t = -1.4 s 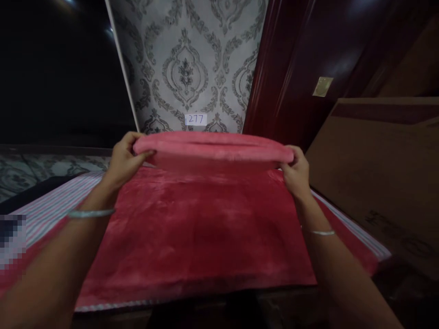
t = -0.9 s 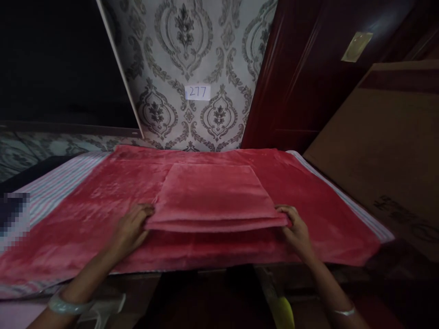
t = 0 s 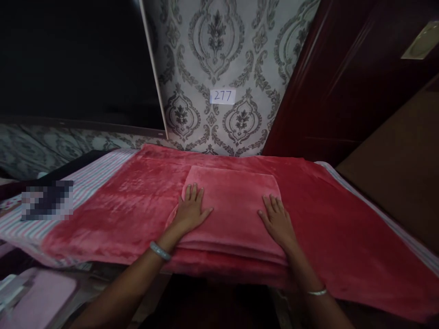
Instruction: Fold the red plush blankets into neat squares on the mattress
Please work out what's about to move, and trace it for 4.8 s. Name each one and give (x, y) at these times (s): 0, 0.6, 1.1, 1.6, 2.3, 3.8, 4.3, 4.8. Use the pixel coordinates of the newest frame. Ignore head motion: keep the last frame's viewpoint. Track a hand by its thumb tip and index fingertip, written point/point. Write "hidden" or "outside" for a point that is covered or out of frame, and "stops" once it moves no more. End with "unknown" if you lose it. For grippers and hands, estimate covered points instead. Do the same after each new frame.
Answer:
left hand: (211, 208)/(202, 190) (214, 167)/(208, 159) (211, 174)/(207, 173) (211, 174)/(206, 173) (223, 171)/(217, 166) (201, 176)/(196, 171) (226, 211)/(226, 195) (229, 204)/(227, 190)
right hand: (259, 211)/(262, 198) (258, 170)/(258, 166) (254, 179)/(254, 179) (254, 178)/(254, 178) (254, 178)/(254, 178) (255, 179)/(254, 178) (255, 179)/(254, 178) (259, 174)/(255, 174)

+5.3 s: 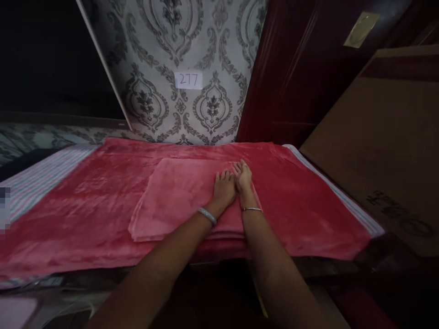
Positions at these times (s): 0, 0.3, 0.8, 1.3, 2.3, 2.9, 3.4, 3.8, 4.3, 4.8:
left hand: (233, 181)/(234, 174) (233, 185)/(230, 175) (176, 200)/(173, 185) (184, 160)/(181, 158) (191, 169)/(193, 163) (191, 169)/(195, 164) (186, 187)/(185, 173) (184, 200)/(186, 183) (172, 238)/(181, 219) (201, 242)/(209, 218)
right hand: (244, 165)/(240, 158) (245, 164)/(240, 159) (245, 164)/(237, 160) (228, 160)/(225, 159) (215, 167)/(214, 160) (207, 240)/(194, 223) (224, 202)/(221, 186) (223, 211)/(219, 195) (234, 239)/(228, 217) (213, 238)/(206, 217)

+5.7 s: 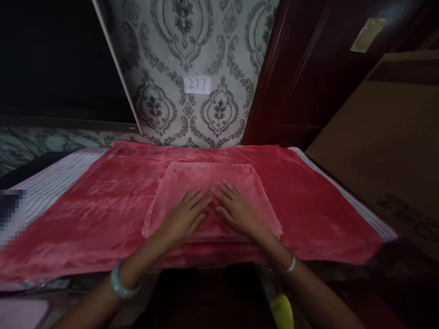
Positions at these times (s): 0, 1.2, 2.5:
left hand: (203, 214)/(211, 200) (239, 185)/(244, 177) (233, 248)/(242, 225)
right hand: (216, 209)/(210, 192) (237, 209)/(232, 192) (250, 232)/(243, 215)

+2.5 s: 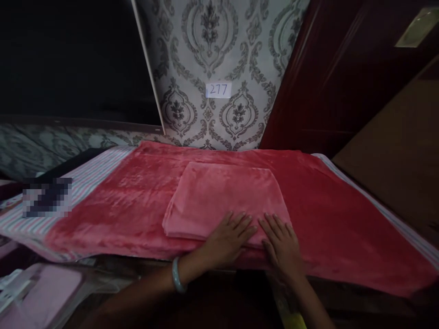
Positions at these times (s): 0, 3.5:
folded pinkish-red plush blanket: (226, 199) (241, 214)
left hand: (246, 251)/(257, 229) (191, 230)/(186, 208)
right hand: (265, 238)/(258, 219) (307, 258)/(334, 244)

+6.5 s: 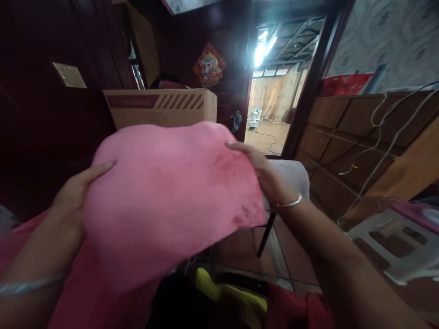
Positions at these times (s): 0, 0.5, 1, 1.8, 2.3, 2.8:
folded pinkish-red plush blanket: (175, 196) (266, 177) (265, 175) (266, 179) stops
right hand: (227, 146)/(219, 149) (294, 149)/(287, 154) (295, 151)/(291, 148) (275, 156)/(272, 145) unknown

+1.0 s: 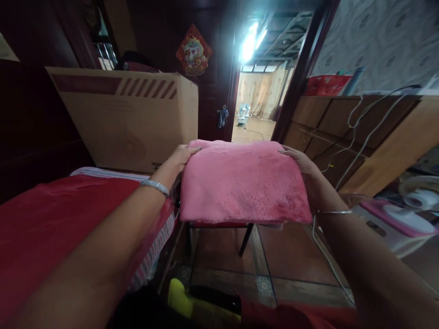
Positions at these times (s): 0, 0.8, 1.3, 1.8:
left hand: (204, 150)/(202, 153) (229, 166)/(228, 151) (194, 200)/(198, 182) outside
right hand: (275, 154)/(271, 150) (253, 159)/(251, 147) unknown

